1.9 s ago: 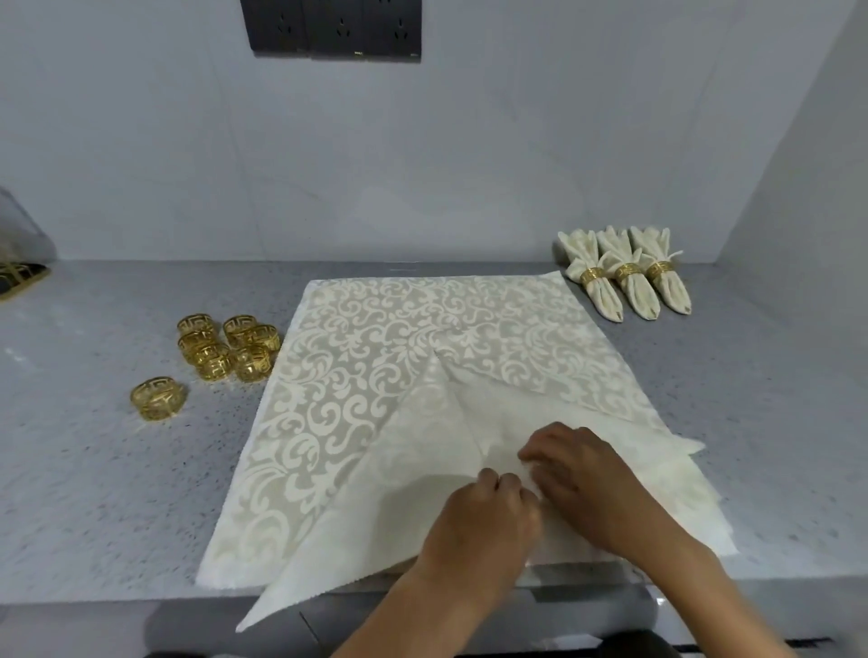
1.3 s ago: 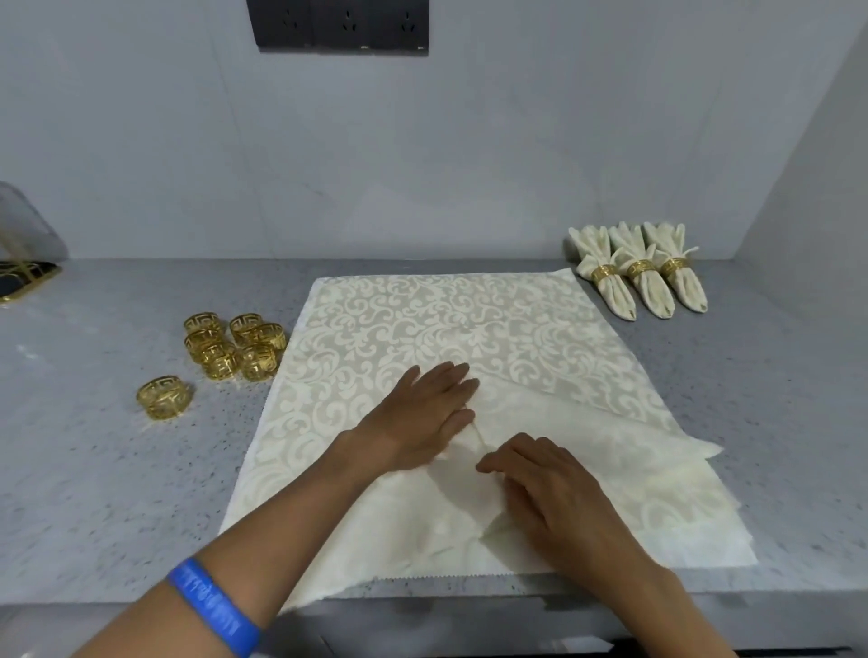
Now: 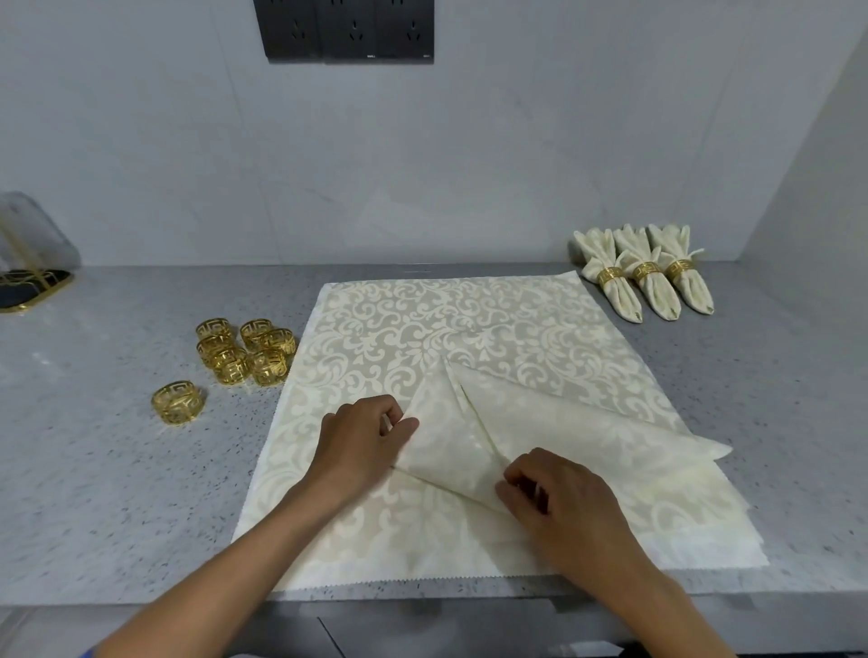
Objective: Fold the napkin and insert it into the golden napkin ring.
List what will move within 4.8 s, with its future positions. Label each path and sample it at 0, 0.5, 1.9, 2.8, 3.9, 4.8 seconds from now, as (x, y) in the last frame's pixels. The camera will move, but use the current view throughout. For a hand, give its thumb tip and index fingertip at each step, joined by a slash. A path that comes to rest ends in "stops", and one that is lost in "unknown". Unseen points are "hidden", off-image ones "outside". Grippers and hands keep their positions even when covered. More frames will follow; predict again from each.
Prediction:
cream patterned napkin: (495, 437) (502, 441) (479, 487) (449, 461) (476, 476) (476, 482)
left hand: (413, 416)/(398, 432) (435, 414)/(439, 388) (425, 543)/(432, 552) (441, 533)/(429, 540) (444, 529)/(452, 480) (466, 457)/(467, 410)
right hand: (498, 484)/(506, 484) (509, 519)/(504, 503) (633, 498)/(607, 498) (486, 391)/(484, 390) (501, 486)/(508, 473) (490, 488)/(495, 436)

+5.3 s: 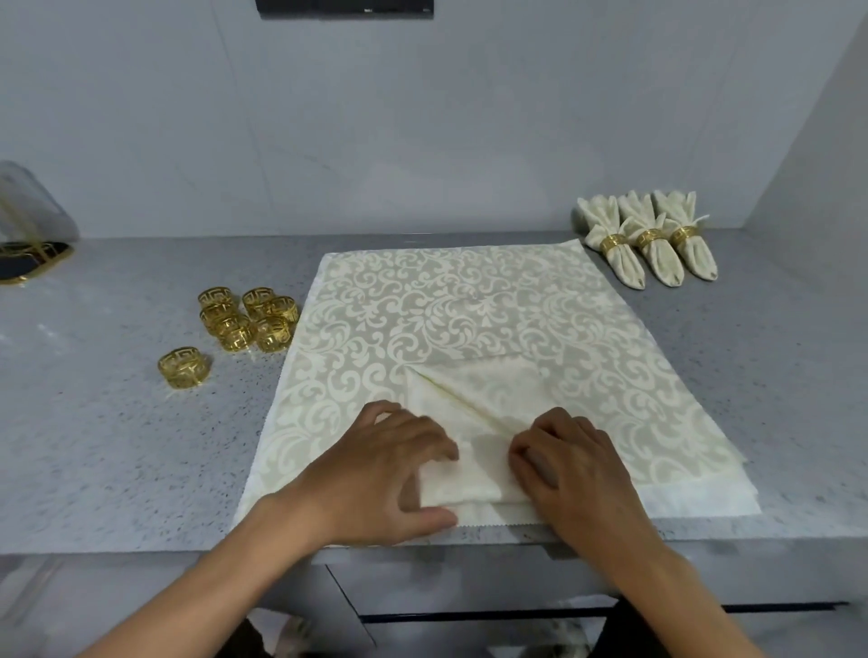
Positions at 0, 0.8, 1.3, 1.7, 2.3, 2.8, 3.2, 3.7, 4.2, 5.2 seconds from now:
cream patterned napkin: (477, 431) (479, 418) (493, 439) (462, 456) (460, 460) (455, 443) (453, 444) (443, 451) (483, 447) (461, 456)
left hand: (454, 502)/(456, 453) (449, 423)/(446, 428) (429, 421)/(457, 410) (455, 437)/(457, 409) (450, 444)/(458, 405) (450, 424)/(430, 445) (447, 446)/(462, 431) (437, 430)/(462, 435) (465, 445)/(474, 435) (449, 438)/(449, 449)
right hand: (518, 454)/(516, 462) (532, 467)/(524, 460) (398, 470)/(400, 446) (480, 542)/(463, 490) (490, 549)/(466, 494) (479, 438)/(475, 432) (470, 425)/(484, 425) (334, 539)/(365, 521) (579, 422)/(570, 419) (483, 436)/(482, 385)

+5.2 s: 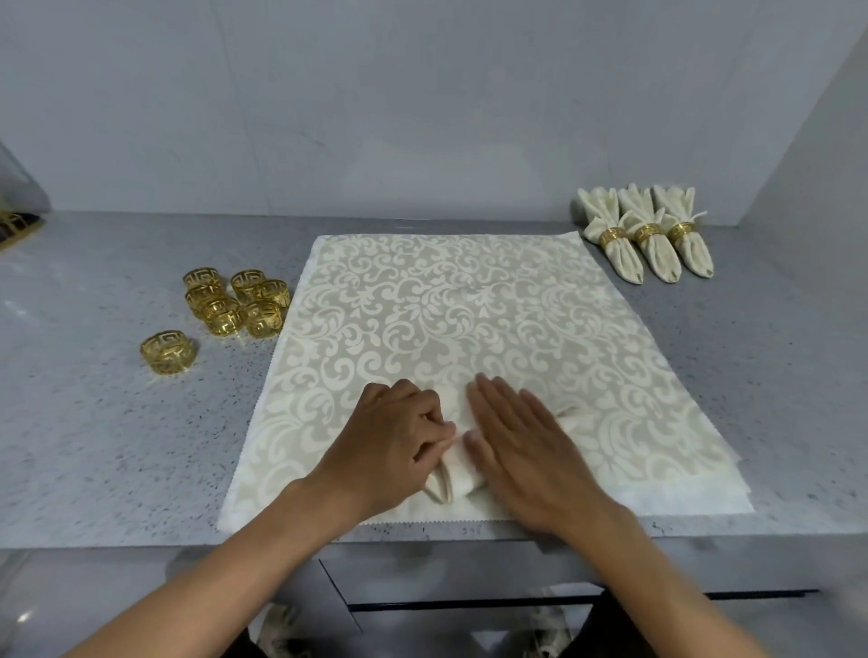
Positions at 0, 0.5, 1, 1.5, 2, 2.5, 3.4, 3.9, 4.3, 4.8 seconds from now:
cream patterned napkin: (461, 450) (479, 442) (472, 448) (477, 440) (477, 433) (462, 437) (487, 439) (482, 431) (481, 413) (486, 409)
left hand: (450, 432)/(448, 443) (452, 435)/(456, 434) (454, 433)/(446, 450) (461, 483)/(461, 438) (425, 461)/(430, 454) (449, 430)/(451, 425) (482, 455)/(474, 384) (452, 473)/(464, 441) (458, 404)/(451, 384) (449, 395)/(455, 380)
right hand: (485, 431)/(484, 378) (518, 424)/(512, 420) (470, 461)/(486, 433) (523, 459)/(501, 434) (531, 445)/(499, 426) (508, 395)/(499, 365) (517, 463)/(499, 431) (540, 458)/(511, 439) (550, 419)/(541, 405) (567, 421)/(565, 429)

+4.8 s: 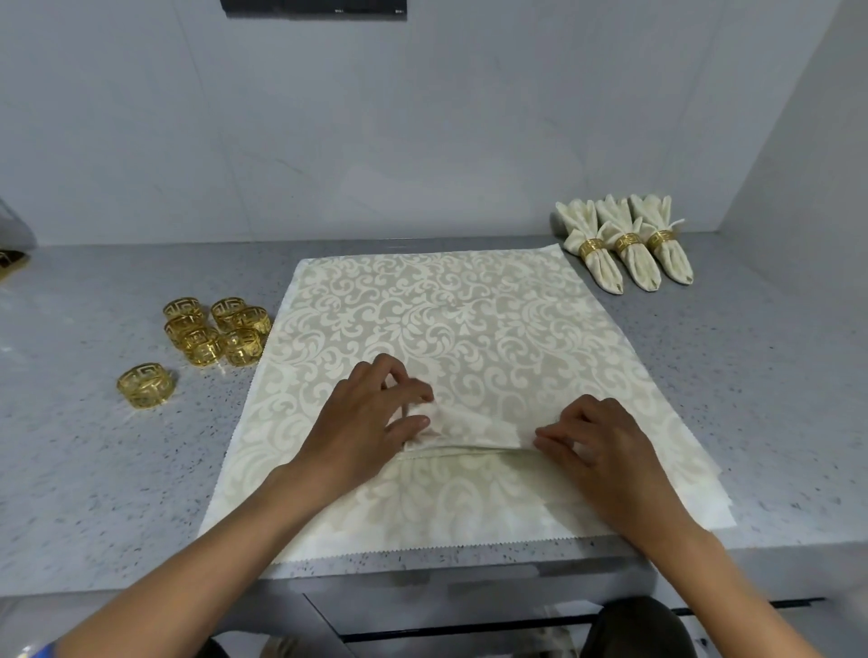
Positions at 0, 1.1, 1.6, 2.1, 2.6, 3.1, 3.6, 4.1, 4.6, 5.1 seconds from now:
cream patterned napkin: (464, 429) (413, 437) (453, 447) (468, 435) (474, 438) (468, 423) (467, 426) (476, 427) (490, 435) (481, 447)
golden napkin ring: hidden (188, 376) (441, 403) (534, 385) (544, 433) (499, 422) (486, 430) (482, 429) (471, 429) (465, 428)
left hand: (426, 417)/(431, 401) (215, 385)/(215, 398) (439, 426)/(443, 431) (459, 460)/(455, 405) (453, 443)/(456, 425) (425, 443)/(436, 424) (448, 419)/(446, 411) (492, 453)/(489, 394) (472, 437)/(464, 414) (448, 427)/(477, 404)
right hand: (545, 438)/(543, 446) (426, 522)/(411, 441) (466, 456)/(457, 401) (527, 415)/(539, 362) (536, 454)/(531, 409) (500, 435)/(488, 408) (509, 451)/(507, 431) (510, 438)/(506, 430) (522, 435)/(514, 439) (516, 458)/(527, 482)

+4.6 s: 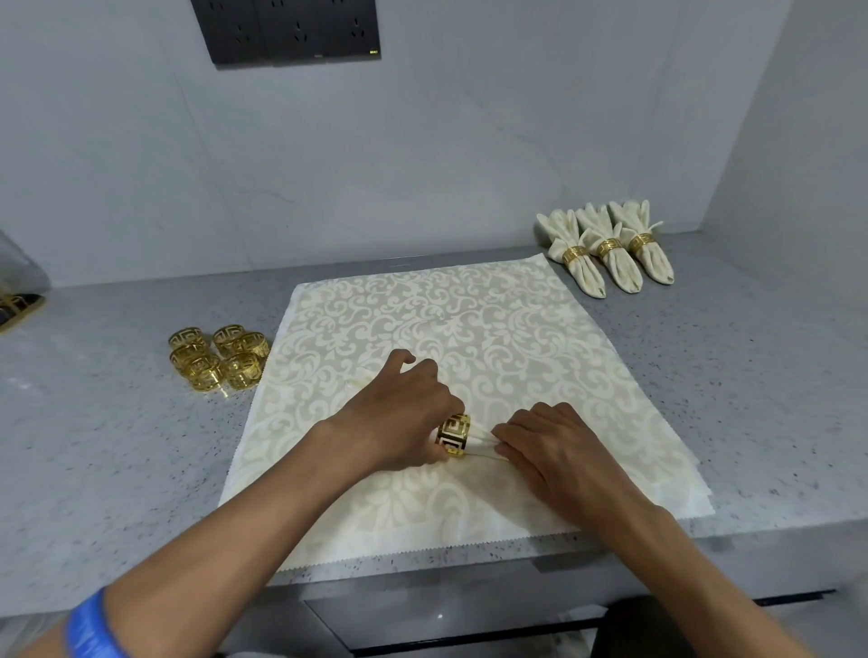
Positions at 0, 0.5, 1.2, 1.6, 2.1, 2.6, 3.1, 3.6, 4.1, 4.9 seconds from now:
cream patterned napkin: (475, 440) (466, 452) (448, 447) (440, 434) (441, 426) (447, 426) (436, 406) (619, 301) (692, 231) (675, 238)
golden napkin ring: (454, 434) (448, 434) (443, 428) (437, 416) (439, 409) (442, 415) (437, 409) (622, 307) (695, 236) (674, 237)
left hand: (457, 442)/(449, 421) (436, 434)/(461, 411) (450, 449)/(440, 374) (429, 435)/(426, 408) (421, 413)/(426, 404) (379, 352)/(385, 344) (403, 425)/(390, 417) (525, 368)/(527, 360) (561, 298)/(556, 303) (552, 303)/(552, 308)
right hand: (504, 438)/(500, 443) (497, 460)/(510, 482) (452, 449)/(447, 371) (456, 435)/(461, 414) (473, 401)/(467, 403) (488, 343)/(490, 348) (429, 413)/(476, 440) (638, 317)/(656, 339) (705, 242)/(709, 256) (677, 288)/(699, 281)

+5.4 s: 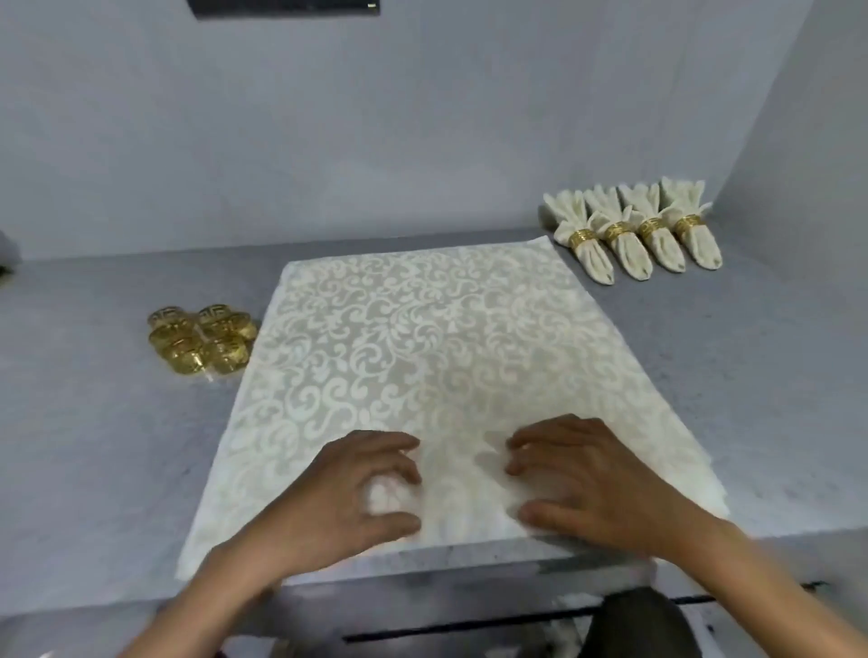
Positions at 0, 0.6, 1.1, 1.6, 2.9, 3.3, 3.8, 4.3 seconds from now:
cream patterned napkin: (437, 380) (442, 365) (447, 386) (454, 422) (456, 403) (445, 400) (467, 398) (479, 402)
left hand: (422, 529)/(421, 491) (377, 468)/(376, 475) (223, 574)/(219, 574) (255, 421)/(254, 419) (301, 354)/(279, 337) (372, 455)/(353, 398) (322, 460)/(298, 412) (299, 349)/(311, 340)
right hand: (514, 507)/(506, 473) (517, 501)/(508, 463) (661, 501)/(701, 511) (638, 389)/(623, 369) (590, 310)/(606, 319) (418, 450)/(429, 424) (469, 437)/(492, 390) (369, 455)/(396, 440)

